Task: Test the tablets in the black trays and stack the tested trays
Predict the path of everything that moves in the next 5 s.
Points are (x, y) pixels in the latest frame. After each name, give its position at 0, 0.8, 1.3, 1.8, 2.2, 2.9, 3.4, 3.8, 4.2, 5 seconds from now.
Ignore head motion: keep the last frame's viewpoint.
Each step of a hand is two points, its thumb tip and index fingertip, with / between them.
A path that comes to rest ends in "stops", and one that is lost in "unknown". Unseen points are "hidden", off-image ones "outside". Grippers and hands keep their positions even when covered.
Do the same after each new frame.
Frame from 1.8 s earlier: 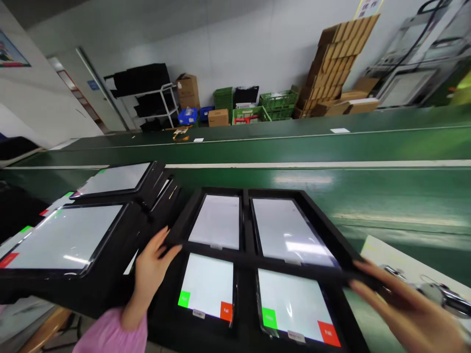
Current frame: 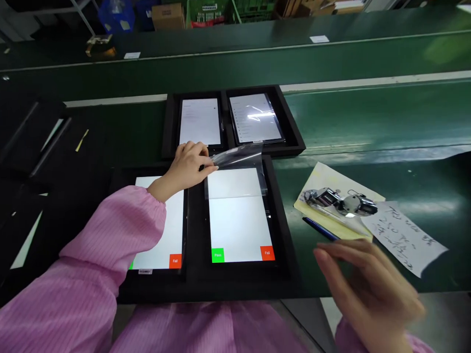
clear protective screen film: (237, 169) (257, 180) (249, 158) (245, 153) (238, 194) (216, 200) (217, 203) (238, 223) (246, 268) (245, 265)
left hand: (215, 165)/(211, 168) (234, 170)/(230, 178) (219, 154)/(221, 158) (211, 173)/(218, 168) (209, 229)/(219, 221) (205, 259)/(214, 252) (213, 300)/(217, 267) (117, 262)/(122, 254) unknown
right hand: (315, 248)/(319, 252) (297, 243)/(289, 229) (293, 244)/(287, 232) (286, 213)/(278, 198) (267, 174)/(261, 195) (248, 168)/(249, 184) (250, 172)/(250, 187) (241, 216)/(252, 229) (261, 276)/(258, 251) (277, 282)/(271, 269)

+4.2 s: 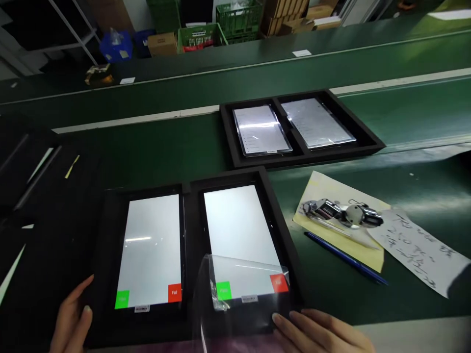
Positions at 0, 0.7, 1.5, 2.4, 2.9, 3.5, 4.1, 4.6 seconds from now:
clear protective screen film: (243, 299) (243, 293) (248, 291) (239, 244) (241, 240) stops
clear protective screen film: (152, 250) (152, 250) (152, 250) hidden hidden (99, 298) (149, 243) (151, 154)
right hand: (259, 310)/(255, 278) (279, 315)/(270, 301) (281, 308)/(272, 298) (239, 229)/(238, 226) (230, 206)/(222, 191) (177, 245)/(164, 245) (162, 240)/(156, 250) (161, 153)/(165, 156)

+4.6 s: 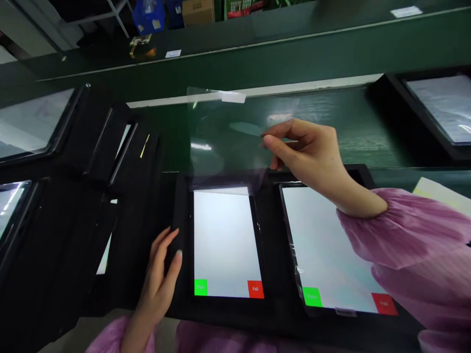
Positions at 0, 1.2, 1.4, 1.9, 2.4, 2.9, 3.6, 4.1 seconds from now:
clear protective screen film: (235, 139) (233, 176) (230, 183) (223, 213) (227, 243) stops
left hand: (176, 250)/(176, 231) (187, 249)/(201, 232) (182, 282)/(197, 268) (166, 292)/(173, 276) (183, 320)/(191, 296) (197, 288)/(206, 266) (199, 269)/(204, 250) (231, 187)/(230, 180)
right hand: (262, 139)/(264, 143) (264, 196)/(260, 191) (260, 202)/(255, 195) (256, 234)/(247, 227) unknown

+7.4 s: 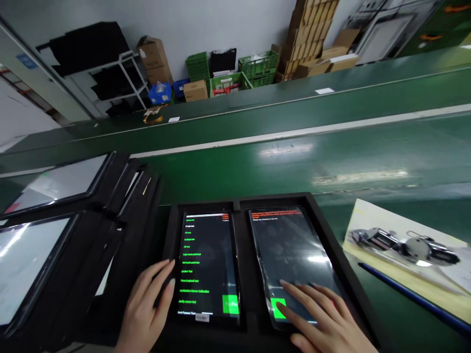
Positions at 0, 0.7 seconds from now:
left hand: (169, 284)/(175, 263) (194, 229)/(193, 221)

